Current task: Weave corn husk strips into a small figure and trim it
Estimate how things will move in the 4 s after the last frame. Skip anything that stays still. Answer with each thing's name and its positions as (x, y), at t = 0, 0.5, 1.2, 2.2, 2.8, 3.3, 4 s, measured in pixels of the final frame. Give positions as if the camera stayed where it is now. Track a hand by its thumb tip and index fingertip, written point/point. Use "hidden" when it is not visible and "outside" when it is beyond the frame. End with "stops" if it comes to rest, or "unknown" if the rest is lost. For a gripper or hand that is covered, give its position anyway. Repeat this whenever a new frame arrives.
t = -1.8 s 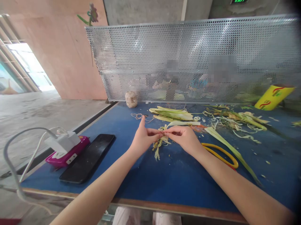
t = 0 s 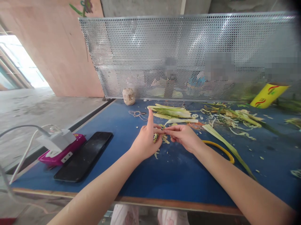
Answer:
left hand: (161, 136)/(153, 108) (161, 135)/(147, 109) (161, 137)/(152, 108) (160, 137)/(158, 112) (160, 132)/(143, 107) (161, 132)/(147, 111) (159, 136)/(153, 112)
right hand: (164, 131)/(164, 131) (163, 135)/(163, 132) (165, 136)/(164, 127) (163, 135)/(161, 129) (165, 132)/(159, 132) (166, 133)/(161, 132) (166, 136)/(168, 139)

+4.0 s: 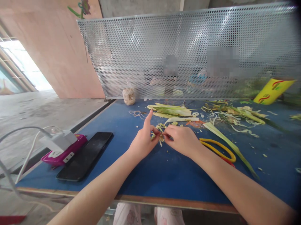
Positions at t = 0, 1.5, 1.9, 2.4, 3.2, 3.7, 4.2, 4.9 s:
left hand: (158, 136)/(152, 111) (160, 129)/(154, 118) (153, 124)/(151, 117) (158, 127)/(151, 111) (158, 130)/(155, 113) (158, 132)/(149, 113) (157, 128)/(149, 116) (158, 132)/(151, 113)
right hand: (166, 135)/(167, 138) (161, 131)/(157, 131) (159, 138)/(156, 136) (161, 136)/(158, 137) (163, 137)/(161, 138) (160, 137)/(158, 133) (161, 134)/(159, 126) (236, 145)/(242, 153)

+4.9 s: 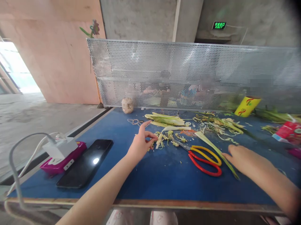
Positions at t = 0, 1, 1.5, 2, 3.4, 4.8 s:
woven corn husk figure: (159, 140) (160, 144) (160, 147) (158, 147) (159, 149) (156, 152)
red and yellow scissors: (198, 156) (202, 150) (192, 157) (190, 155) (186, 159) (188, 156)
left hand: (157, 139)/(151, 122) (157, 146)/(155, 124) (158, 146)/(159, 124) (158, 145)/(156, 122) (159, 146)/(159, 127) (156, 140)/(153, 123)
right hand: (223, 151)/(228, 158) (217, 155)/(206, 147) (194, 161)/(193, 150) (193, 159)/(194, 150) (190, 161)/(185, 153) (188, 159)/(191, 159)

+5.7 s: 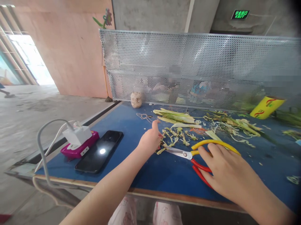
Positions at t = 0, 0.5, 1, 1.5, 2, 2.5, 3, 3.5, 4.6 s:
red and yellow scissors: (201, 159) (197, 160) (198, 162) (206, 158) (208, 159) stops
left hand: (160, 139)/(160, 124) (161, 140)/(156, 122) (163, 141)/(157, 123) (162, 136)/(158, 122) (167, 137)/(164, 122) (165, 133)/(160, 120) (166, 132)/(161, 119) (168, 131)/(162, 119) (168, 134)/(161, 117)
right hand: (203, 163)/(201, 154) (198, 163)/(197, 156) (197, 166)/(196, 158) (202, 160)/(207, 155) (184, 155)/(185, 157) (171, 150)/(168, 152) (168, 133)/(170, 132) (170, 133)/(170, 132) (167, 138)/(169, 136)

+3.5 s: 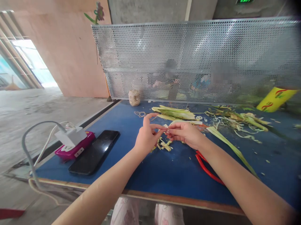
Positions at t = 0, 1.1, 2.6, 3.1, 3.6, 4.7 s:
woven corn husk figure: (164, 142) (163, 143) (166, 141) (165, 140) (164, 144) (164, 133)
left hand: (164, 130)/(157, 117) (165, 132)/(157, 115) (161, 136)/(158, 111) (160, 137)/(164, 123) (159, 147)/(172, 134) (163, 128)/(158, 117)
right hand: (166, 131)/(167, 131) (164, 136)/(166, 135) (167, 137)/(165, 138) unknown

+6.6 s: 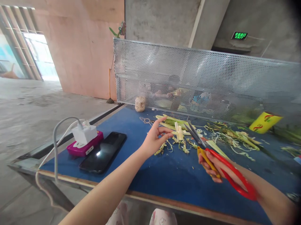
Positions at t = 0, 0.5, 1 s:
red and yellow scissors: (213, 159) (197, 156) (198, 159)
right hand: (200, 152)/(201, 163) (192, 150)/(188, 161) (191, 153)/(189, 167)

